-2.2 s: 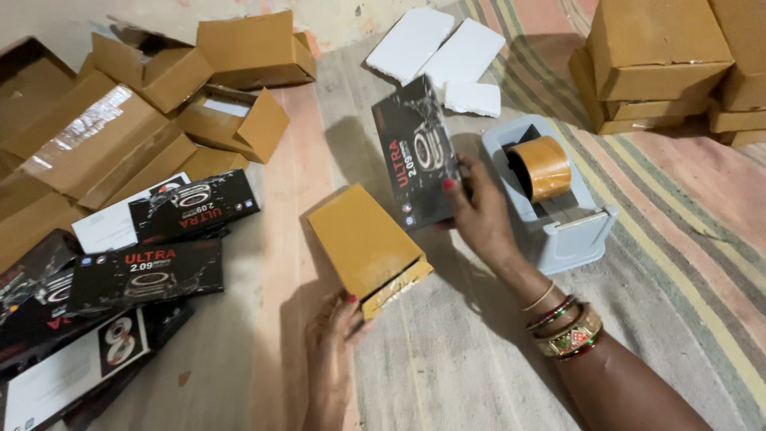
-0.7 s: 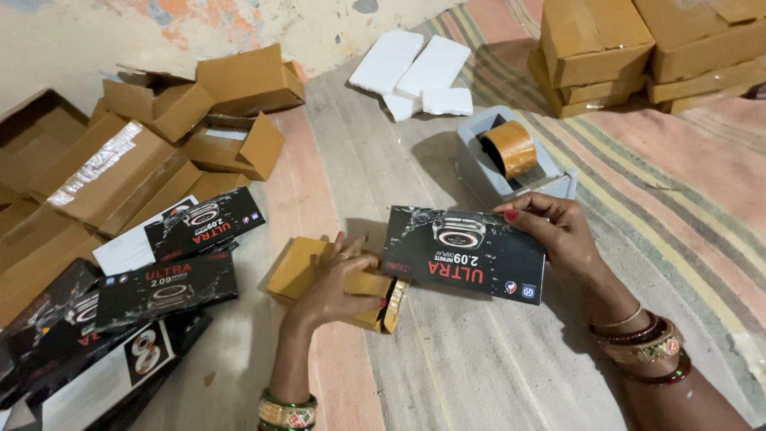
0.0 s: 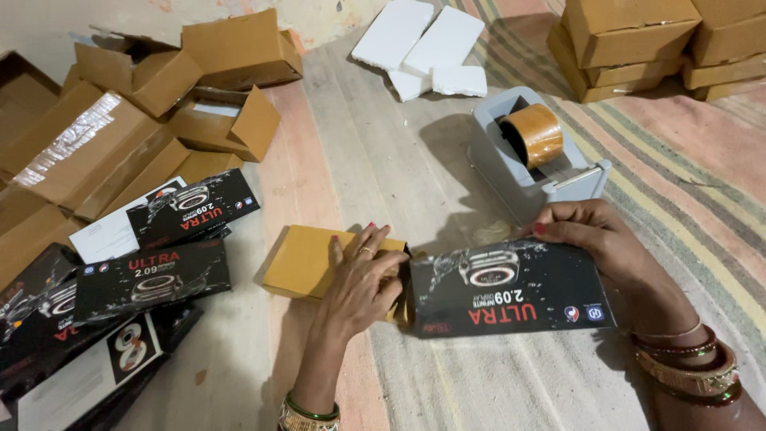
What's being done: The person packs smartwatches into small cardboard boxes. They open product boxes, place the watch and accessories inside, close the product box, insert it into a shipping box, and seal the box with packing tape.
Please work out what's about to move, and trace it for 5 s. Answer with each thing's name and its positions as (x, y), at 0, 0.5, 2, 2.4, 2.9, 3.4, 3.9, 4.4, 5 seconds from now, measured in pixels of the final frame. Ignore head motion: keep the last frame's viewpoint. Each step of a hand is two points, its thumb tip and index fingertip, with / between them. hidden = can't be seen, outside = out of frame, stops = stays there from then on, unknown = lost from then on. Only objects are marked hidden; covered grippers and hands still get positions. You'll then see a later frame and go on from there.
black ULTRA smartwatch box: (509, 289) (490, 256) (488, 284) (457, 287) (440, 283) (444, 250) hidden hidden hidden
small flat brown shipping box: (333, 271) (337, 274) (330, 269) (328, 269) (338, 271) (360, 271) (367, 250) (399, 298) (406, 305)
left hand: (397, 293)/(404, 261) (401, 318)/(395, 252) (410, 347)/(416, 249) (406, 335)/(400, 231) (299, 249)/(280, 235) (309, 241)/(310, 249) (299, 234)/(311, 241) (369, 306)/(366, 311) (396, 239)/(391, 222)
right hand: (540, 228)/(530, 240) (547, 210)/(529, 215) (527, 236)/(519, 249) (493, 246)/(481, 254) (489, 286)/(471, 239) (451, 234)/(448, 220) (423, 206)/(416, 194) (447, 204)/(449, 188) (451, 213)/(449, 208)

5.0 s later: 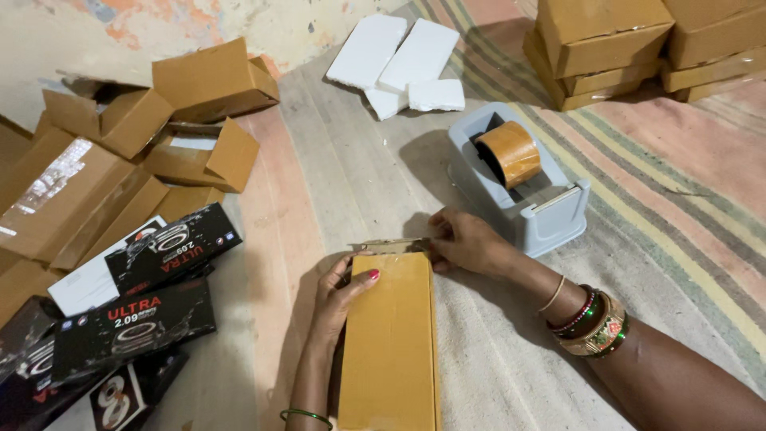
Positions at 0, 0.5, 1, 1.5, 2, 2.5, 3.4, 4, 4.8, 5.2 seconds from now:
small flat brown shipping box: (389, 341) (382, 331) (380, 335) (381, 349) (379, 356) (371, 251) (369, 243) (376, 245) (385, 239) (382, 247)
left hand: (374, 273)/(369, 253) (356, 273)/(347, 253) (352, 268)/(352, 245) (353, 272)/(358, 270) (349, 287)/(321, 258) (321, 227)/(292, 218) (309, 232)/(314, 216) (325, 236)/(301, 225) (356, 234)/(340, 231) (351, 237)/(326, 220)
right hand: (430, 241)/(428, 234) (406, 239)/(401, 252) (402, 251)/(398, 250) (390, 304)/(397, 284) (389, 294)/(373, 245) (392, 214)/(365, 196) (387, 221)/(363, 205) (409, 204)/(382, 190) (407, 210)/(391, 176) (399, 219)/(382, 187)

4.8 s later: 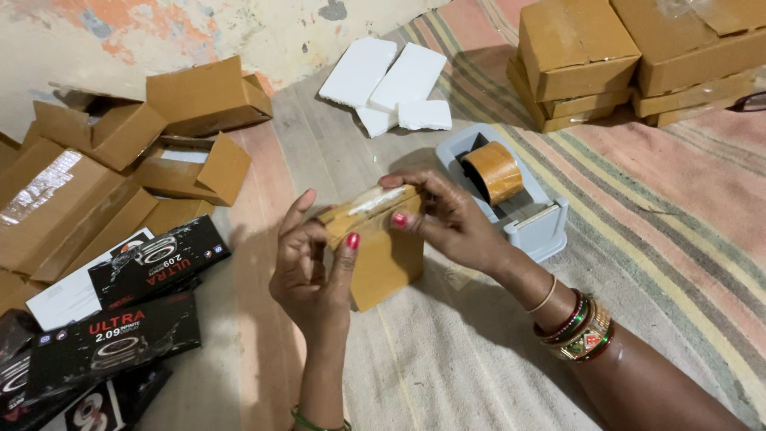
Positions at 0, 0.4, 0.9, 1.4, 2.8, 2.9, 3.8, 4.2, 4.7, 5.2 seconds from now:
small flat brown shipping box: (378, 245) (375, 253) (370, 252) (367, 257) (362, 261) (362, 264) (353, 259) (353, 276) (352, 278) (354, 250)
strip of clear tape: hidden hidden hidden hidden (546, 231) (507, 247) (337, 230) hidden hidden hidden
left hand: (351, 240)/(335, 237) (346, 243)/(322, 226) (349, 249)/(333, 243) (365, 249)/(336, 248) (358, 246)/(330, 243) (359, 248)/(331, 244) (347, 247)/(316, 240) (348, 254)/(303, 222) (343, 256)/(313, 236) (362, 275)/(341, 245)
right hand: (400, 217)/(385, 185) (392, 226)/(376, 196) (391, 238)/(369, 208) (508, 199)/(526, 179) (570, 234)/(575, 230) (535, 230)/(529, 224) (367, 244)/(396, 223) (342, 251)/(326, 238) (339, 252)/(323, 242) (381, 244)/(375, 238)

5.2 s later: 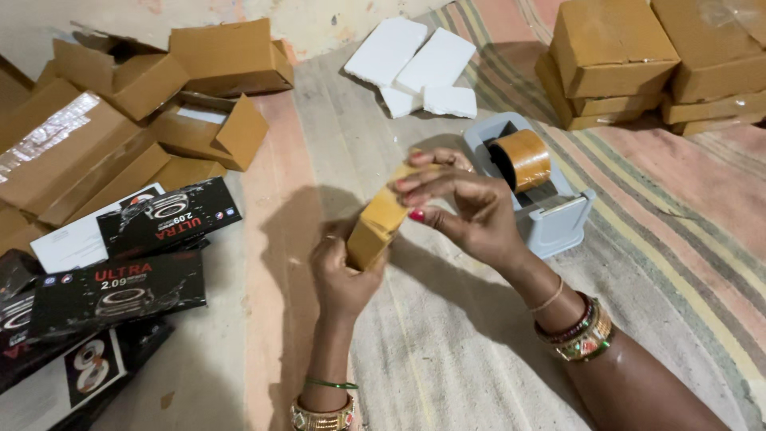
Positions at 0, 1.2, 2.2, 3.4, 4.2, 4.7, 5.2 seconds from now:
small flat brown shipping box: (383, 219) (361, 253) (361, 258) (368, 239) (359, 213) (638, 43) hidden
left hand: (383, 247)/(367, 215) (305, 234)/(297, 226) (335, 237)/(301, 222) (302, 233)/(287, 230) (280, 234)/(274, 227) (284, 240)/(271, 232) (159, 280)/(136, 302)
right hand: (416, 213)/(410, 206) (402, 228)/(413, 190) (382, 251)/(386, 203) (406, 203)/(407, 192) (393, 260)/(384, 188) (608, 84)/(664, 48) (506, 147)/(524, 126)

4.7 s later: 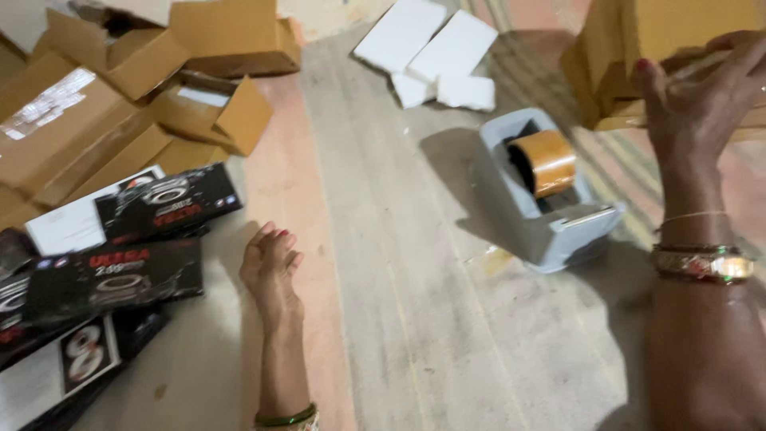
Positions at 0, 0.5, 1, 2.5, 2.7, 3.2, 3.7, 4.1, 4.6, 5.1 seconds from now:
black ULTRA smartwatch box: (114, 278) (105, 274) (155, 248) (337, 238) (339, 239) (353, 209) (397, 211) (406, 208) stops
white plastic watch tray: hidden hidden hidden (346, 251) (343, 251) (330, 252) (340, 235) (272, 263) (296, 271) (301, 273)
long black ribbed watch strap: hidden hidden hidden hidden hidden (295, 259) (367, 257) stops
black watch strap with buckle: hidden hidden hidden hidden hidden hidden (390, 278) (392, 282) (406, 246) hidden
smartwatch body: hidden hidden hidden hidden hidden (362, 290) (361, 299) (360, 306) stops
small white paper leaflet: hidden hidden hidden hidden hidden (328, 274) (343, 279) stops
left hand: (285, 236)/(272, 226) (152, 271)/(128, 292) (169, 248)/(169, 260) (330, 244)/(351, 232) (329, 246)/(351, 237) (296, 233)/(323, 227) (360, 245)/(304, 214) (222, 249)/(252, 209) (239, 240)/(290, 211) (251, 238)/(301, 212)
right hand: (652, 82)/(725, 44) (529, 146)/(551, 124) (460, 184)/(465, 167) (382, 261)/(365, 224) (380, 261)/(367, 223) (395, 240)/(389, 196) (403, 234)/(416, 184) (402, 275)/(381, 261) (408, 253)/(409, 241) (398, 281)/(407, 264)

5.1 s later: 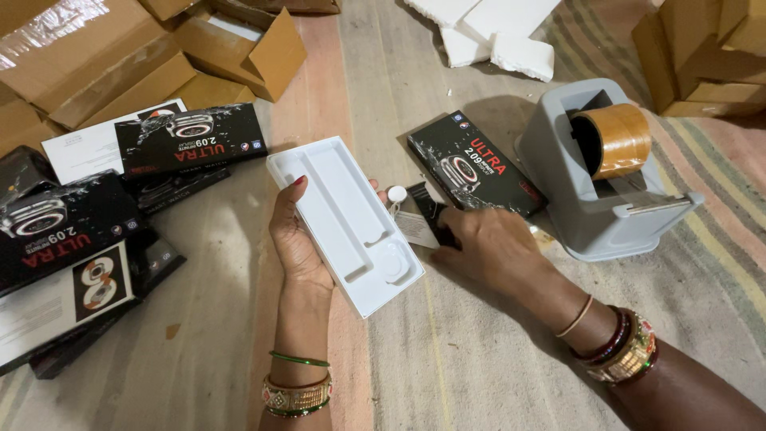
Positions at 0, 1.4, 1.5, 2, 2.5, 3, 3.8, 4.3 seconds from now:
white plastic watch tray: (345, 225) (324, 215) (330, 217) (415, 237) (416, 239) (291, 212) (310, 215) (322, 214)
long black ribbed watch strap: (431, 212) (310, 223) (315, 224) (392, 239) (406, 260) (305, 237) (322, 243) (335, 247)
black watch strap with buckle: hidden (460, 211) (461, 210) (422, 212) (391, 226) (265, 215) (284, 214) (296, 214)
smartwatch body: (401, 267) (401, 267) (401, 267) (401, 267) (401, 267) (401, 267) (424, 249) (503, 197)
left hand: (299, 181)/(348, 161) (254, 183)/(309, 154) (262, 185)/(309, 153) (352, 189)/(394, 187) (355, 181)/(393, 180) (212, 196)/(256, 158) (236, 191)/(282, 159) (248, 190)/(297, 157)
right hand: (440, 247)/(451, 231) (456, 224)/(456, 192) (461, 226)/(460, 192) (432, 220)/(436, 204) (420, 242)/(408, 219) (437, 248)/(431, 215) (415, 257)/(413, 253) (539, 130)/(459, 170)

